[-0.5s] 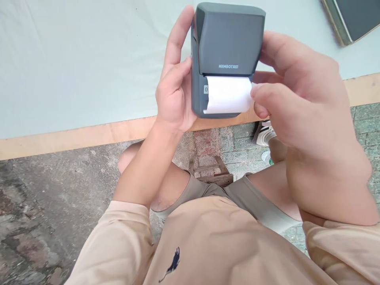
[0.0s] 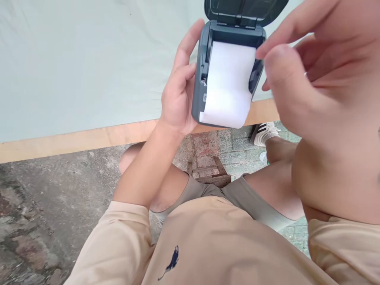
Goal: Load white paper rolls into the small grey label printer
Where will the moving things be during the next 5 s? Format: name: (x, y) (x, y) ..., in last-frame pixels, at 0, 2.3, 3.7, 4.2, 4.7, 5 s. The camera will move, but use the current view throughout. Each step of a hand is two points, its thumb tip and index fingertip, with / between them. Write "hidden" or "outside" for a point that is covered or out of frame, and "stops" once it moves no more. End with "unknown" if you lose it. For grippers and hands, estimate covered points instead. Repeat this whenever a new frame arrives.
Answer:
small grey label printer: (229, 73) (231, 75) (242, 79) (237, 78) (235, 73) (232, 69)
thin white paper roll with wide black core: (230, 75) (353, 137) (243, 75) (229, 97) (240, 96) (224, 105)
left hand: (197, 64)/(211, 22) (210, 53)/(225, 29) (235, 100)/(226, 22) (213, 49)/(214, 29) (202, 50)/(212, 24) (201, 58)/(210, 19)
right hand: (274, 50)/(252, 51) (313, 66)/(304, 83) unknown

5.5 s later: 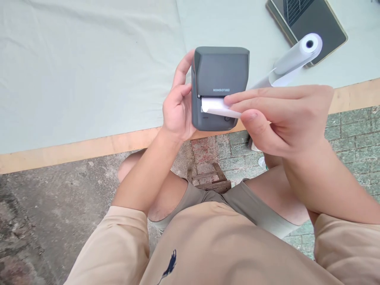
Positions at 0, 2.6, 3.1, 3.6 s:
small grey label printer: (218, 87) (217, 89) (217, 89) (222, 97)
thin white paper roll with wide black core: (218, 106) (302, 93) hidden hidden
white paper roll with narrow core: (296, 57) (293, 55) (272, 64) (243, 76)
left hand: (193, 83)/(196, 55) (192, 76)/(206, 59) (194, 76)/(206, 58) (212, 84)/(216, 60)
right hand: (242, 110)/(234, 119) (303, 57)/(310, 41) unknown

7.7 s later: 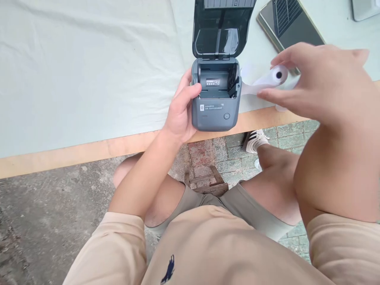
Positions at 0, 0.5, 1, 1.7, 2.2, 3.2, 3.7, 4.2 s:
small grey label printer: (216, 93) (217, 91) (214, 97) (215, 90) (224, 97) (216, 92) (216, 100) (217, 92)
thin white paper roll with wide black core: hidden (306, 88) (242, 93) (218, 98) (220, 122) (219, 93) (230, 107) hidden
left hand: (202, 80)/(210, 61) (205, 79)/(215, 62) (208, 82)/(217, 66) (201, 80)/(205, 69) (211, 84)/(215, 69) (196, 78)/(207, 62) (219, 98)/(226, 69) (202, 78)/(210, 66)
right hand: (261, 94)/(270, 71) (325, 75)/(323, 61) (241, 96)/(257, 92) (245, 107)/(233, 111) (261, 82)/(255, 42) (247, 66)/(250, 32) (234, 106)/(239, 100) unknown

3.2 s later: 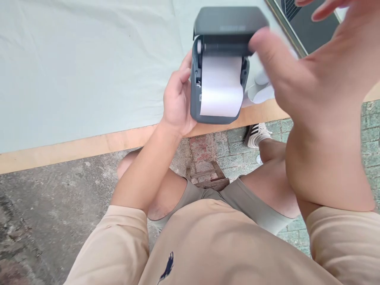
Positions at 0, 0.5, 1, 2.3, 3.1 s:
small grey label printer: (218, 81) (218, 89) (219, 81) hidden (223, 86)
thin white paper roll with wide black core: (221, 82) (232, 97) hidden hidden hidden
white paper roll with narrow core: (261, 83) (261, 83) (261, 83) (238, 102) (228, 83)
left hand: (196, 65)/(208, 46) (222, 86)/(230, 53) (203, 65)/(212, 50) unknown
right hand: (253, 46)/(257, 8) (237, 96)/(242, 90) unknown

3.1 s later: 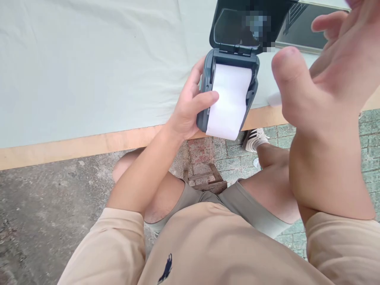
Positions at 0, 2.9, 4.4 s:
small grey label printer: (227, 91) (220, 83) (234, 90)
thin white paper roll with wide black core: hidden (307, 85) (232, 117)
white paper roll with narrow core: (230, 89) (287, 63) (287, 63)
left hand: (219, 82)/(224, 60) (205, 65)/(215, 60) (213, 65)/(233, 60)
right hand: (280, 59)/outside (300, 95)/(305, 74) (285, 51)/outside

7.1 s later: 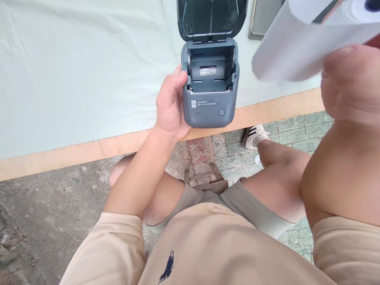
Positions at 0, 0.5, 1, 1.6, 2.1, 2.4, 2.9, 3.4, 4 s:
small grey label printer: (210, 84) (208, 88) (215, 89) (216, 87) (216, 89) (214, 103) (204, 79) (206, 80) (213, 72)
thin white paper roll with wide black core: (323, 62) (325, 61) (325, 61) (325, 61) (325, 61) (325, 61) (325, 61) (325, 61) (223, 95)
white paper roll with narrow core: (251, 71) (225, 86) (219, 90) (216, 116) (219, 85) (227, 109) (283, 49) (263, 72) hidden
left hand: (187, 66)/(204, 65) (201, 78)/(209, 64) (188, 70)/(212, 59) (190, 74)/(212, 66) (186, 67)/(210, 67) (216, 90)/(225, 73) (178, 59)/(203, 60) (181, 55)/(204, 56) (199, 69)/(208, 52)

